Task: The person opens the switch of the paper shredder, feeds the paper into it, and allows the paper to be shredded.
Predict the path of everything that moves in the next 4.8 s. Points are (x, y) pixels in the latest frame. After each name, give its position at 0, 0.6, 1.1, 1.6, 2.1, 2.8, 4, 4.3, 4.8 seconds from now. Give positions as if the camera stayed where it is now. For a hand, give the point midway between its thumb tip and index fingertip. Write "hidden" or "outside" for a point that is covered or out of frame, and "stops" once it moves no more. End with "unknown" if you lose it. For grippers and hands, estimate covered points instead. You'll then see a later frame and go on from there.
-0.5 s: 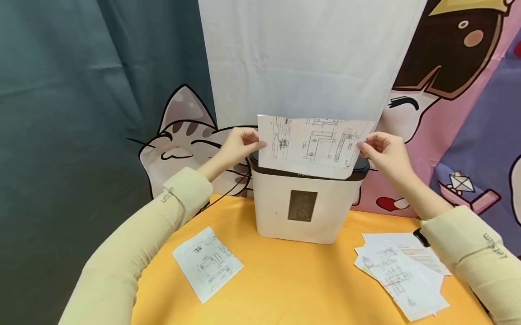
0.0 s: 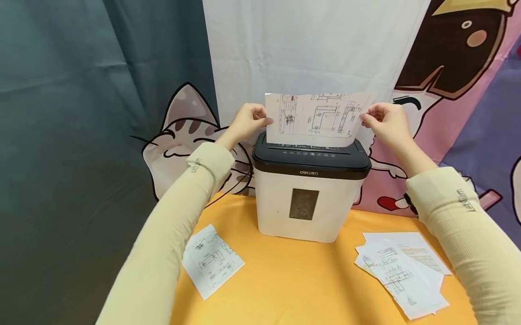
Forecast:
white half-sheet with technical drawings: (314, 119) (313, 127) (313, 130) (312, 138) (311, 141) (309, 146) hidden hidden hidden
left hand: (268, 121) (271, 127) (272, 130) (273, 135) (272, 134) (275, 139) (249, 153) (237, 169) (228, 191)
right hand: (364, 115) (358, 125) (355, 129) (351, 140) (350, 147) (345, 144) (315, 154) (295, 165) (276, 191)

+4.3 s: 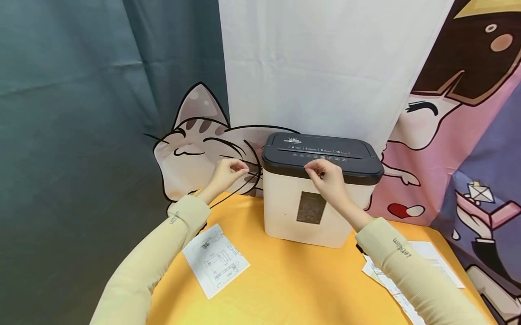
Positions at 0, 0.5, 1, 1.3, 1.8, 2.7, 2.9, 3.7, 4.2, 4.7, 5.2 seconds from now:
white half-sheet with technical drawings: (216, 261) (216, 261) (216, 261) (216, 261) (216, 261) (216, 261) (216, 261) (220, 264) (222, 262) (232, 257) (243, 255)
left hand: (247, 170) (237, 191) (226, 207) (221, 217) (214, 230) (198, 231) (197, 232) (192, 247) (195, 245) (204, 242) (213, 245)
right hand: (306, 168) (286, 193) (270, 221) (263, 231) (260, 256) (258, 268) (256, 268) (255, 266) (254, 266) (259, 268) (270, 263)

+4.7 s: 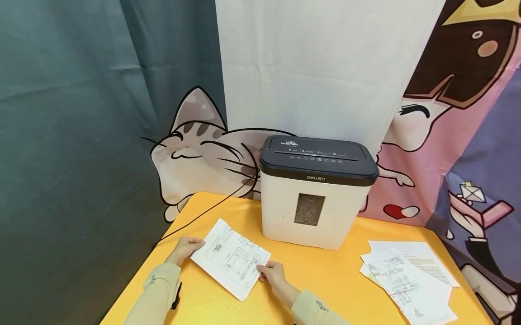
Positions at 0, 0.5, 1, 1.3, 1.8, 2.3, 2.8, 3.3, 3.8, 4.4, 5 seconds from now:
white half-sheet with technical drawings: (230, 259) (242, 257) (256, 258) (263, 258) (270, 257) (278, 251) (286, 238) (292, 224) (301, 209) (307, 193) (314, 176)
left hand: (202, 245) (211, 248) (222, 256) (228, 256) (242, 253) (244, 248) (252, 235) (256, 220) (261, 208) (268, 192) (270, 179)
right hand: (258, 270) (268, 265) (284, 259) (295, 261) (303, 257) (312, 252) (321, 240) (330, 226) (341, 209) (347, 195) (358, 180)

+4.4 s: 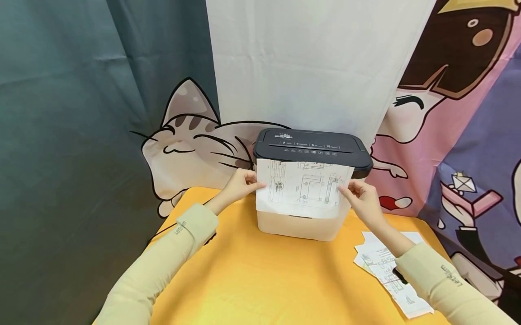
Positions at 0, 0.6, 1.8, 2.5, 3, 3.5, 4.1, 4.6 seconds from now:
white half-sheet with technical drawings: (301, 188) (308, 170) (313, 115) (313, 123) (313, 126) (312, 135) (311, 137) (310, 141)
left hand: (263, 187) (264, 174) (269, 118) (272, 124) (276, 127) (275, 137) (275, 140) (274, 141)
right hand: (342, 189) (352, 174) (360, 115) (355, 127) (355, 129) (352, 141) (349, 146) (348, 145)

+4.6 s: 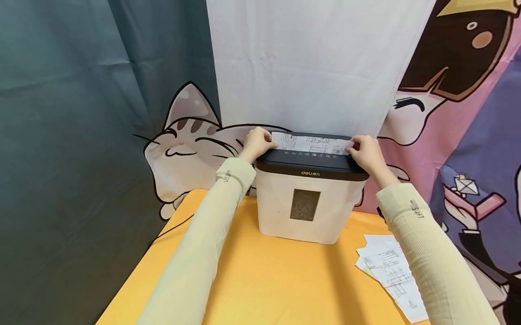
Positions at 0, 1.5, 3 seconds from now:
left hand: (274, 144) (272, 147) (305, 226)
right hand: (349, 148) (341, 156) (372, 218)

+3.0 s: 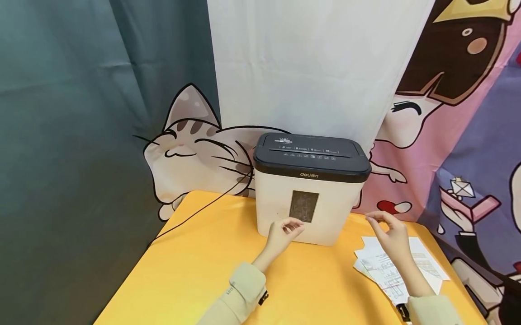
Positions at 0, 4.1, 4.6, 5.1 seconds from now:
white sheet with diagram and red line: (391, 279) hidden (377, 284) (360, 282)
left hand: (303, 227) (337, 255) (342, 256) (343, 262)

